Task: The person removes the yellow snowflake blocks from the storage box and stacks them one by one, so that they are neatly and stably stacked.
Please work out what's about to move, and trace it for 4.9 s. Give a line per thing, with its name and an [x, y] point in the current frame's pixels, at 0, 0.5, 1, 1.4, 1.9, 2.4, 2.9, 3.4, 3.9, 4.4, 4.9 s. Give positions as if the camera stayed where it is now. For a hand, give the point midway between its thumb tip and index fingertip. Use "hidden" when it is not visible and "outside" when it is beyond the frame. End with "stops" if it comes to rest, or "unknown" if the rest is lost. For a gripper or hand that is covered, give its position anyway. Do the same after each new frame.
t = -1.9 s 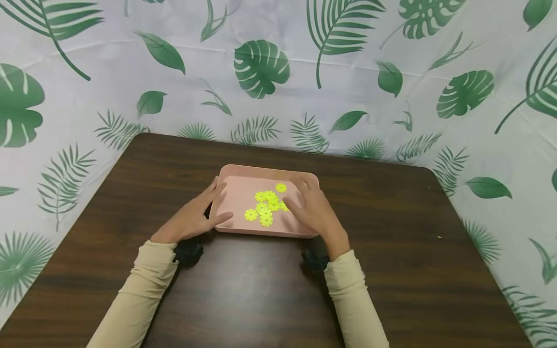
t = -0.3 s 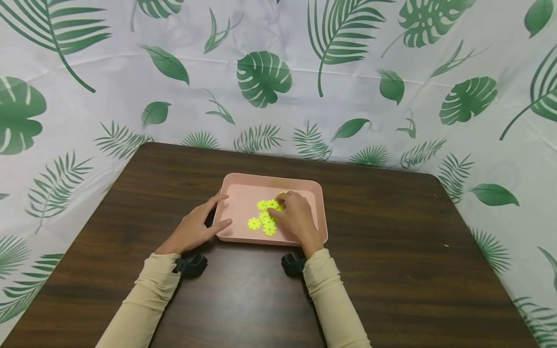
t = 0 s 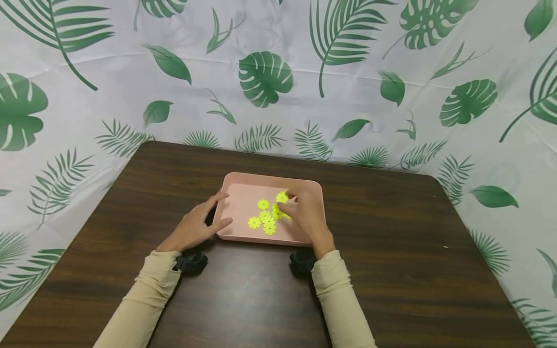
yellow snowflake block: [282, 198] [331, 200] [358, 220] stops
right hand: [284, 201] [333, 202] [361, 221] [363, 224] [358, 208] [322, 197] [283, 200] [277, 210] stops

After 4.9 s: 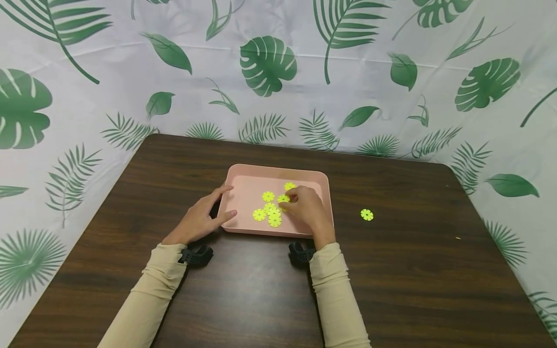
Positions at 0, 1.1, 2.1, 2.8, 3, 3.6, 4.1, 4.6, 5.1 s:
yellow snowflake block: [284, 199] [299, 193] [372, 205] [369, 212] stops
right hand: [284, 200] [300, 196] [374, 205] [373, 214] [372, 214] [371, 214] [371, 214] [373, 203] [332, 188]

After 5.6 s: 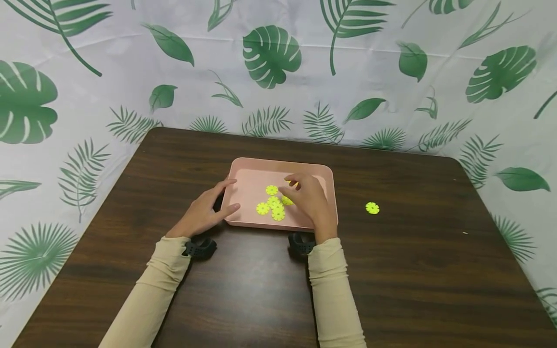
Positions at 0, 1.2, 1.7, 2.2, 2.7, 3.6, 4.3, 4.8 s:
yellow snowflake block: [272, 190] [271, 188] [272, 189] [282, 183] [308, 179] [377, 195] [372, 206] [372, 206]
right hand: [286, 185] [272, 190] [274, 192] [283, 186] [309, 180] [378, 195] [378, 207] [376, 207]

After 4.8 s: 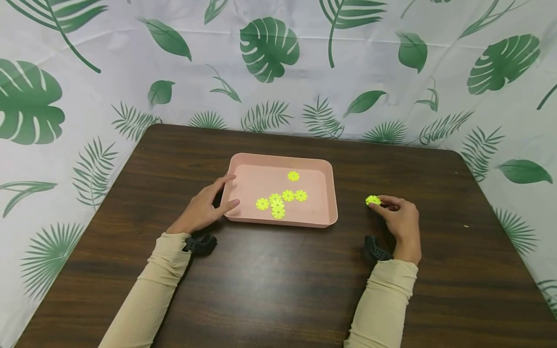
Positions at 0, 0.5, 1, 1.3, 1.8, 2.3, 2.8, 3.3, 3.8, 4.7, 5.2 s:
yellow snowflake block: [263, 204] [263, 204] [263, 204] [263, 204] [263, 204] [263, 204] [262, 203] [260, 202] [260, 202] [281, 191] [295, 185]
right hand: [377, 201] [377, 202] [375, 192] [354, 179] [306, 180] [267, 200] [264, 205] [261, 203] [262, 206] [281, 192] [296, 187]

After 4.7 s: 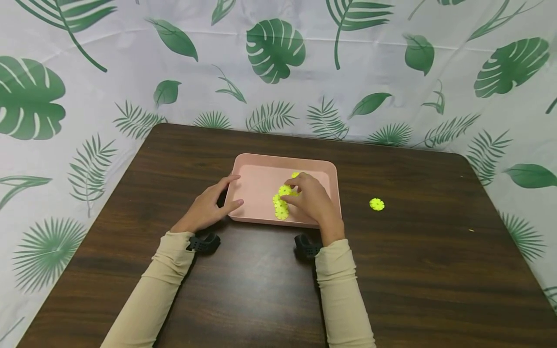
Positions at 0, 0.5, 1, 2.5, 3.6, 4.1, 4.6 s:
yellow snowflake block: [285, 191] [298, 186] [318, 183] [384, 200] [377, 203] stops
right hand: [284, 193] [300, 187] [320, 185] [386, 200] [380, 204] stops

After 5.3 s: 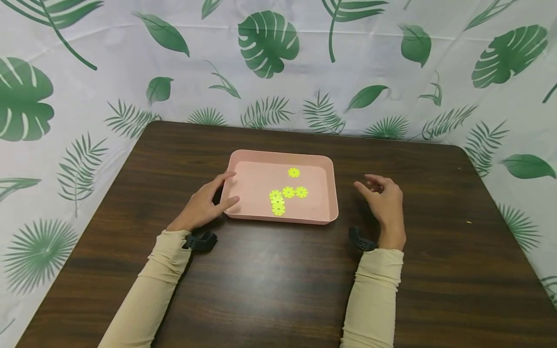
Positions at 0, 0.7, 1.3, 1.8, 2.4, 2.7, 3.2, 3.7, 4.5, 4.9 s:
yellow snowflake block: [276, 195] [276, 195] [272, 196] [268, 197] [271, 195] [271, 193] [270, 192] [269, 193] [284, 184] [310, 176]
right hand: [363, 180] [300, 178] [277, 193] [272, 191] [272, 197] [273, 194] [273, 194] [271, 195] [285, 186] [312, 180]

